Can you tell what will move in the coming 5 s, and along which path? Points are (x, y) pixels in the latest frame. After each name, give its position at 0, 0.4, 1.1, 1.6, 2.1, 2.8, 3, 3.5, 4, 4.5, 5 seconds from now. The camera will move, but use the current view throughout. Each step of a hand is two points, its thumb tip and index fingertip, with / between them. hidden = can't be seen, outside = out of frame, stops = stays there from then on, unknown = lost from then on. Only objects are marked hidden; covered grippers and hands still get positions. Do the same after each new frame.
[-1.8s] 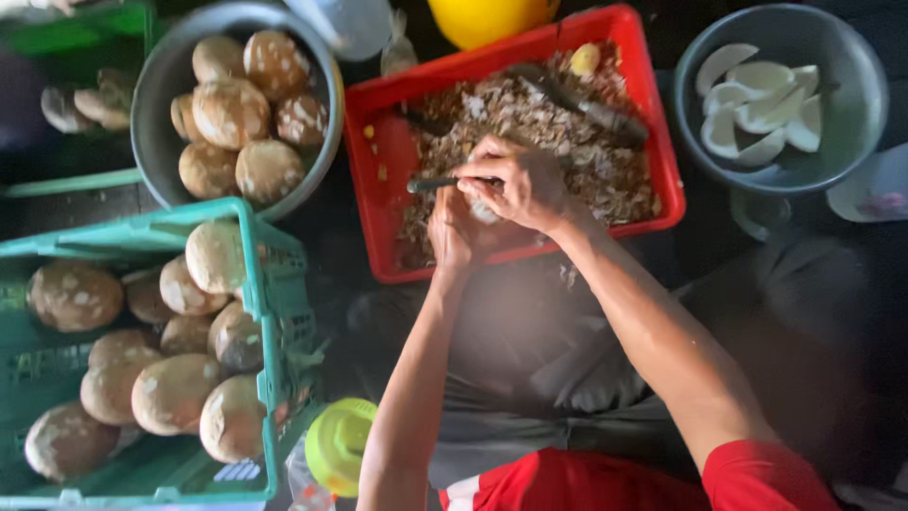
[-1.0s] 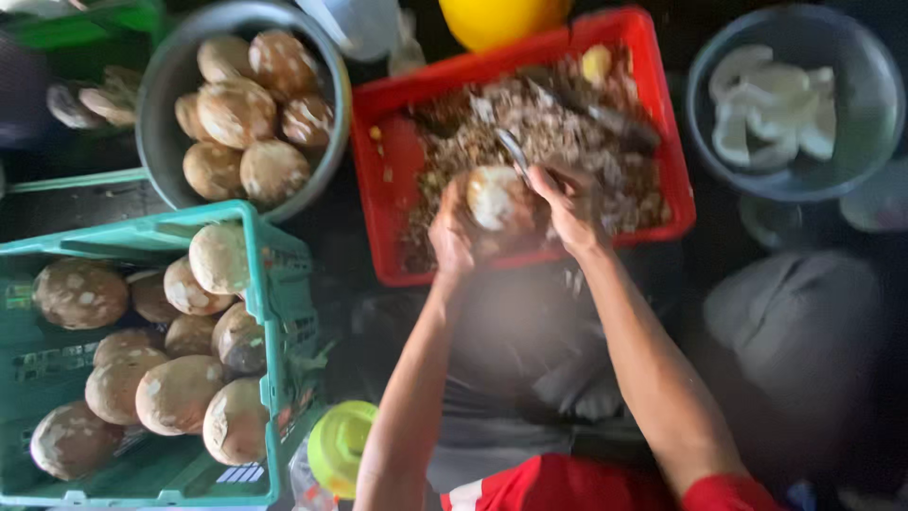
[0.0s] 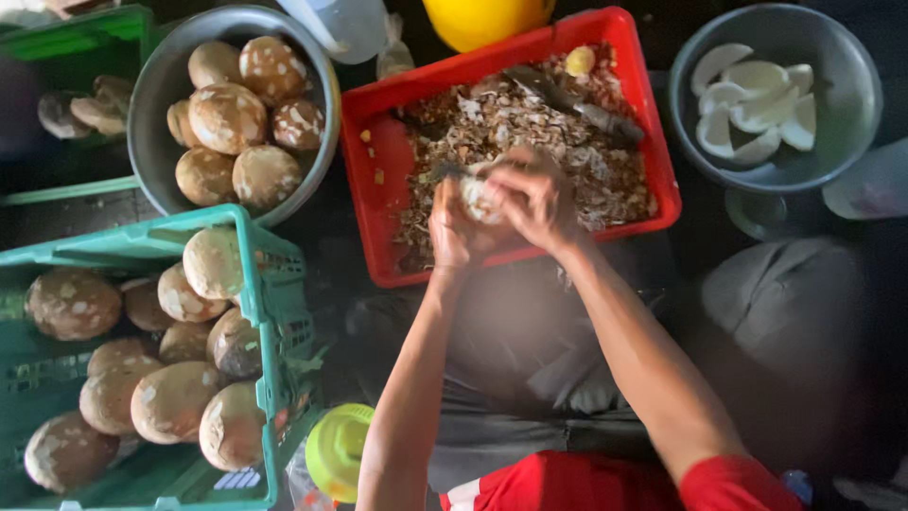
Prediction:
dark metal peeling knife: (457, 170) (527, 182) (459, 174) (525, 155) (462, 178) (493, 160) (488, 151) (493, 149) (505, 145) (458, 163) (479, 170)
left hand: (503, 208)/(465, 182) (492, 203)/(456, 172) (507, 207)/(459, 168) (482, 205)/(462, 153) (489, 205)/(469, 169) (505, 215)/(468, 165) (486, 206)/(472, 157) (486, 196)/(464, 159) (505, 207)/(442, 161) (502, 214)/(468, 159) (505, 208)/(468, 165)
right hand: (497, 179)/(496, 172) (521, 172)/(516, 176) (496, 184)/(497, 177) (531, 176)/(525, 168) (498, 182)/(500, 173) (483, 173)/(486, 170) (500, 160)/(510, 171) (507, 173)/(508, 173) (515, 173)/(511, 185) (503, 178)/(503, 165) (511, 175)/(507, 176)

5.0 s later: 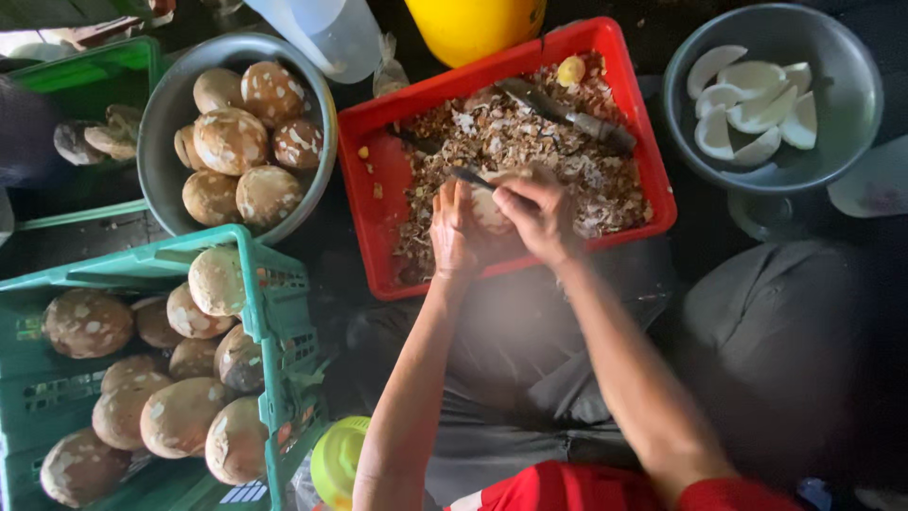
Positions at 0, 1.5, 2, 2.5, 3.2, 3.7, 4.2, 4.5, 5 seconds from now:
dark metal peeling knife: (478, 180) (509, 159) (500, 172) (476, 187) (463, 199) (446, 243) (501, 167) (481, 188) (447, 224)
left hand: (505, 217)/(466, 176) (512, 224)/(462, 169) (511, 265)/(469, 184) (470, 216)/(460, 184) (508, 225)/(470, 191) (497, 224)/(478, 196) (517, 244)/(461, 187) (464, 205)/(478, 182) (457, 220)/(474, 180)
right hand: (509, 184)/(506, 185) (522, 172)/(520, 186) (521, 190)/(514, 183) (481, 209)/(484, 208) (499, 195)/(496, 186) (481, 224)/(484, 224) (521, 175)/(520, 169) (479, 228)/(481, 215) (489, 220)/(492, 213)

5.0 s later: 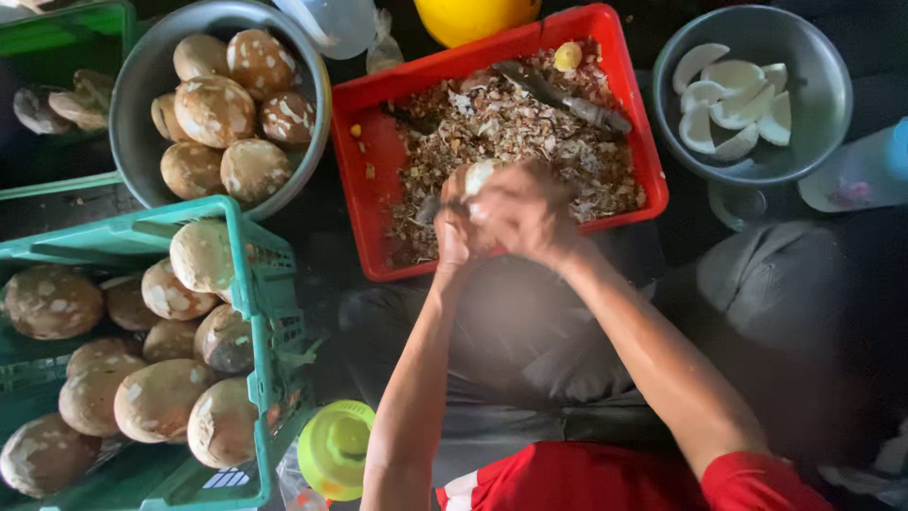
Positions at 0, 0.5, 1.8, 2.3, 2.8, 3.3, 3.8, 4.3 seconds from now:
partly peeled coconut: (482, 185) (492, 205) (490, 192) (491, 191) (494, 204) (493, 198) stops
dark metal peeling knife: (441, 207) (473, 170) (464, 201) (464, 194) (490, 161) (491, 158) (509, 151) (486, 145)
left hand: (450, 205)/(466, 166) (454, 204)/(487, 166) (454, 217)/(468, 166) (527, 206)/(493, 155) (480, 208)/(494, 165) (504, 203)/(459, 168) (523, 223)/(467, 127) (504, 202)/(472, 160)
right hand: (484, 205)/(486, 198) (497, 173)/(496, 166) (507, 202)/(509, 192) (500, 188)/(502, 189) (484, 185)/(484, 177) (498, 185)/(500, 184) (526, 168)/(523, 169) (495, 168)/(490, 163)

